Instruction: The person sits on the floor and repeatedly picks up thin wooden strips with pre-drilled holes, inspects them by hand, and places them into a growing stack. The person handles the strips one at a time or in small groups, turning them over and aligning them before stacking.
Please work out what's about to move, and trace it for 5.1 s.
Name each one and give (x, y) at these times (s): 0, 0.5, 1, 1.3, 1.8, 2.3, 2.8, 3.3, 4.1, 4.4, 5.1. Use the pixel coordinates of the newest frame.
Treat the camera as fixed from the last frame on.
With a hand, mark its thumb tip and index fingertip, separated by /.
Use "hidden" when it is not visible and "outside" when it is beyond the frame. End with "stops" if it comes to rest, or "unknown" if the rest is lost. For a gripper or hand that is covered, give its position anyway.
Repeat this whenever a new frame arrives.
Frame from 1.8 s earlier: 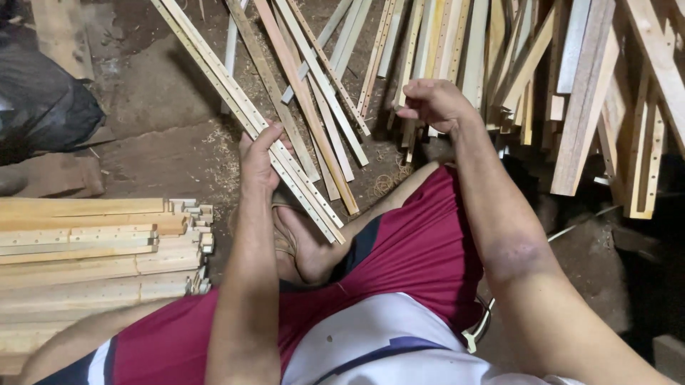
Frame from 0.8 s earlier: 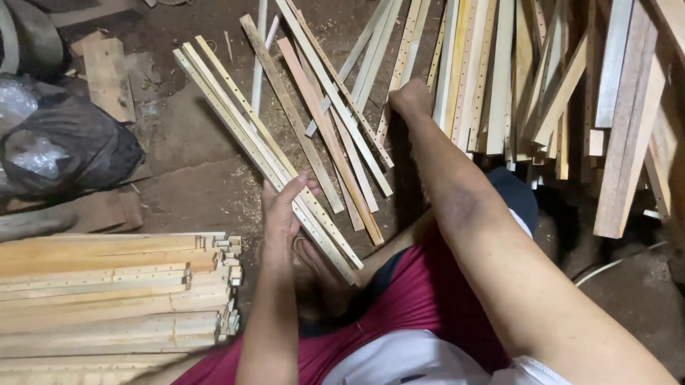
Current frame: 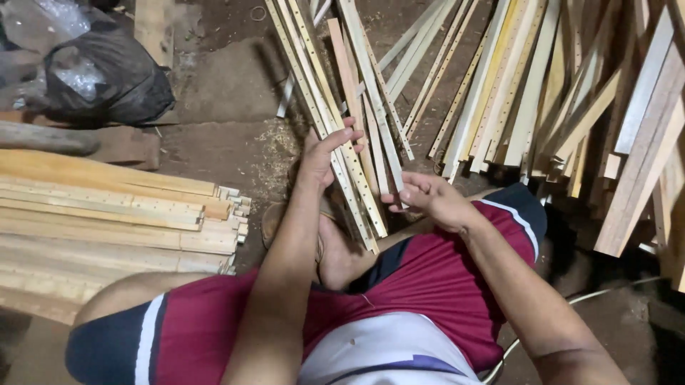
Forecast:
bundle of drilled wooden strips: (324, 118) (292, 117) (297, 121) (294, 122) (302, 128) (300, 131) (317, 123) (317, 129) (263, 119) (271, 135) (231, 122)
pale wooden strip: (372, 96) (462, 81) (461, 50) (461, 50) (461, 50) (461, 50) hidden hidden hidden hidden hidden
pale grey wooden strip: (422, 48) (422, 48) (422, 48) (422, 48) (415, 37) (429, 44) (401, 110) (310, 97) hidden hidden hidden
left hand: (354, 128)/(338, 116) (324, 142)/(309, 135) (329, 139)/(288, 144) (323, 144)/(307, 138) (330, 151)/(314, 144) (326, 152)/(311, 146) (342, 144)/(328, 135) (332, 151)/(315, 138) (306, 130)/(317, 127) (280, 121)/(288, 112) (263, 117)/(265, 125)
right hand: (402, 189)/(391, 174) (440, 139)/(442, 139) (400, 93)/(405, 95) (388, 96)/(397, 102) (382, 80)/(395, 84) (414, 85)/(415, 89) (376, 205)/(378, 199) (370, 220)/(367, 214) (331, 236)/(340, 171) (346, 245)/(335, 207) (333, 212)/(333, 173)

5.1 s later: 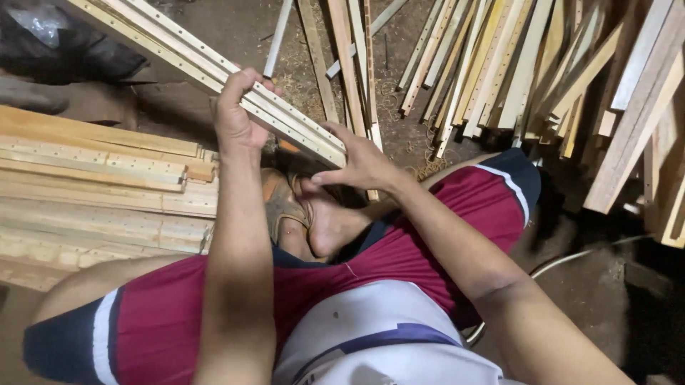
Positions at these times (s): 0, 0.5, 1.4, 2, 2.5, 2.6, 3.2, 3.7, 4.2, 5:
bundle of drilled wooden strips: (214, 75) (253, 67) (365, 50) (375, 89) (389, 103) (382, 87) (219, 42) (273, 62) (266, 54) (342, 50)
rubber band: hidden hidden (374, 62) outside (409, 72) stops
left hand: (250, 69)/(251, 79) (258, 23)/(251, 22) (381, 78)/(376, 55) (380, 118)/(388, 60) (393, 123)/(402, 68) (382, 109)/(391, 56) (333, 68)/outside outside (312, 75)/(301, 78) (374, 53)/(348, 25)
right hand: (325, 175)/(324, 136) (386, 96)/(391, 106) (384, 46)/(385, 57) outside outside outside (377, 126)/(361, 105) (391, 70)/(391, 79) (379, 89)/(383, 96) (377, 42)/(376, 39)

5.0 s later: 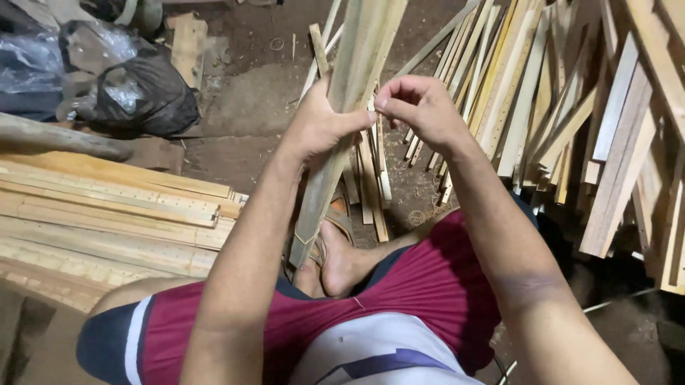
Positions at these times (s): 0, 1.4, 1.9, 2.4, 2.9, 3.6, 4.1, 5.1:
bundle of drilled wooden strips: (342, 118) (311, 122) (112, 237) (72, 259) (113, 255) stops
rubber band: (375, 102) (327, 103) hidden hidden hidden hidden hidden hidden
orange drilled wooden strip: hidden hidden hidden hidden hidden (380, 112) (349, 132) (323, 139)
pinkish wooden strip: (364, 101) (364, 101) (364, 101) (364, 101) (364, 101) (364, 101) (354, 137) (362, 132)
left hand: (374, 116)/(356, 96) (340, 132)/(328, 100) (107, 204)/(68, 236) (101, 234)/(47, 260) (272, 122)/(278, 128) (336, 133)/(341, 139) (359, 157)/(357, 160) (324, 144)/(329, 149)

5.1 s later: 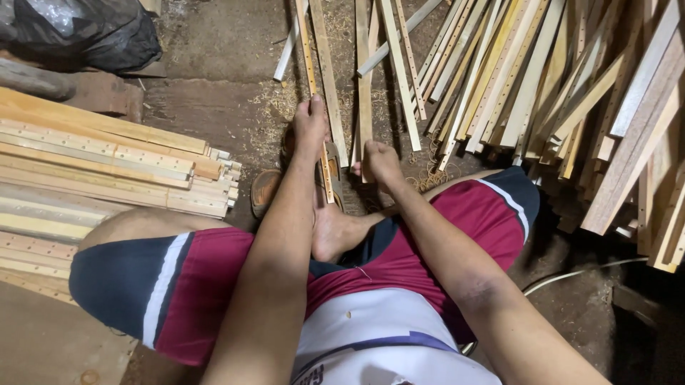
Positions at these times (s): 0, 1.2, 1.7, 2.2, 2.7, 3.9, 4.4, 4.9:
orange drilled wooden strip: (312, 91) (320, 87) (353, 65) (372, 46) (400, 57) (379, 64) (399, 41) (417, 26)
brown wooden strip: (329, 75) (357, 53) (402, 71) (457, 66) (477, 72) stops
left hand: (314, 96)/(318, 103) (323, 91)/(327, 98) (354, 66)/(359, 73) (385, 7)/(384, 22) (410, 43)/(410, 64) (387, 46)/(384, 61) (406, 36)/(404, 55) (422, 41)/(423, 58)
right hand: (367, 143)/(366, 148) (367, 108)/(361, 114) (376, 127)/(367, 120) (386, 135)/(388, 140) (455, 126)/(466, 129) (453, 134)/(468, 135) (490, 98)/(500, 89) outside

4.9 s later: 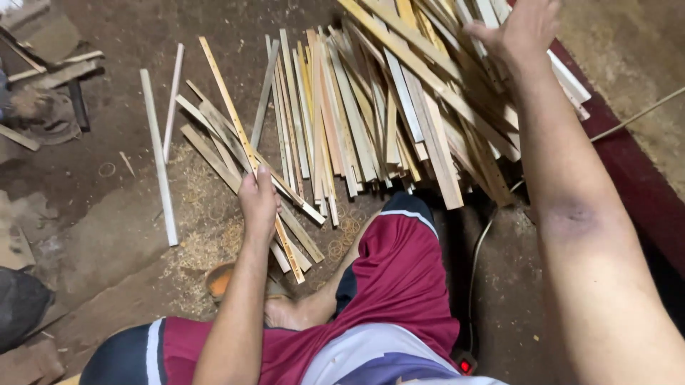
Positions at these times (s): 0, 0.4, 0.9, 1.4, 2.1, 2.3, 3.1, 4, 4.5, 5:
orange drilled wooden strip: (252, 160) (251, 165) (253, 165) (239, 177) (255, 183) (260, 180) (216, 209) (218, 190) (239, 193) (265, 199)
bunch of white wooden strips: (487, 19) (493, 3) (379, 93) (323, 119) (325, 136) hidden hidden hidden hidden hidden
cream drilled wooden strip: hidden hidden hidden hidden (343, 141) (337, 148) (224, 207) (227, 189) (246, 192) (273, 197)
pale drilled wooden strip: hidden hidden hidden hidden hidden hidden hidden (361, 129) (334, 157) (279, 195)
left hand: (261, 167)/(272, 174) (260, 171)/(255, 169) (261, 169)/(271, 172) (245, 181)/(253, 187) (257, 181)/(267, 188) (260, 179)/(272, 185) (197, 173)/(211, 178) (209, 168)/(218, 170) (233, 170)/(239, 170) (258, 177)/(271, 184)
right hand: (466, 21)/outside (493, 37)/(502, 33) (374, 132)/(385, 128) (331, 167)/(347, 172) (347, 170)/(343, 175) (343, 179)/(337, 179) (278, 240)/(277, 252) (356, 177)/(366, 153) (330, 200)/(319, 199) (298, 253)/(292, 246)

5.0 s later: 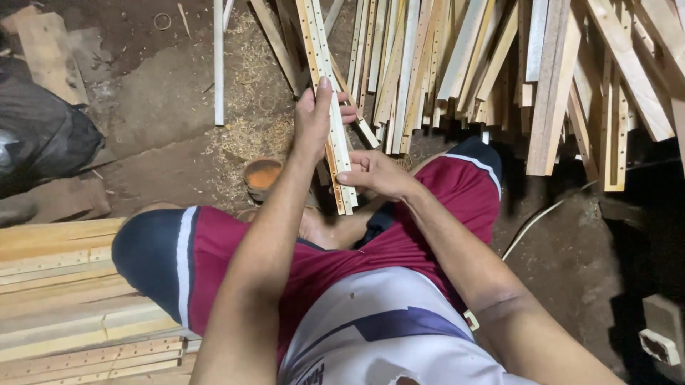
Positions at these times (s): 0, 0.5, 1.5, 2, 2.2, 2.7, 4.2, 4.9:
orange drilled wooden strip: (321, 107) (326, 165) hidden hidden hidden hidden hidden hidden
cream drilled wooden strip: (330, 107) (338, 114) (329, 99) (321, 93) (321, 90) (333, 97) (306, 97) (296, 101)
pale drilled wooden strip: (337, 107) (344, 114) (335, 99) (328, 93) (327, 90) (339, 97) (312, 96) (302, 101)
whitish drilled wooden strip: hidden hidden (387, 65) (389, 56) (396, 46) (348, 92) (316, 93) (307, 97)
left hand: (320, 78)/(330, 91) (344, 81)/(337, 98) (334, 83)/(336, 99) (327, 83)/(329, 99) (329, 79)/(330, 96) (340, 90)/(331, 99) (326, 93)/(315, 97) (307, 102)/(295, 103)
right hand: (341, 177)/(335, 168) (344, 184)/(341, 179) (381, 99)/(393, 108) (364, 93)/(379, 100) (376, 89)/(379, 101) (355, 126)/(351, 122) (388, 84)/(392, 91) (355, 103)/(370, 103)

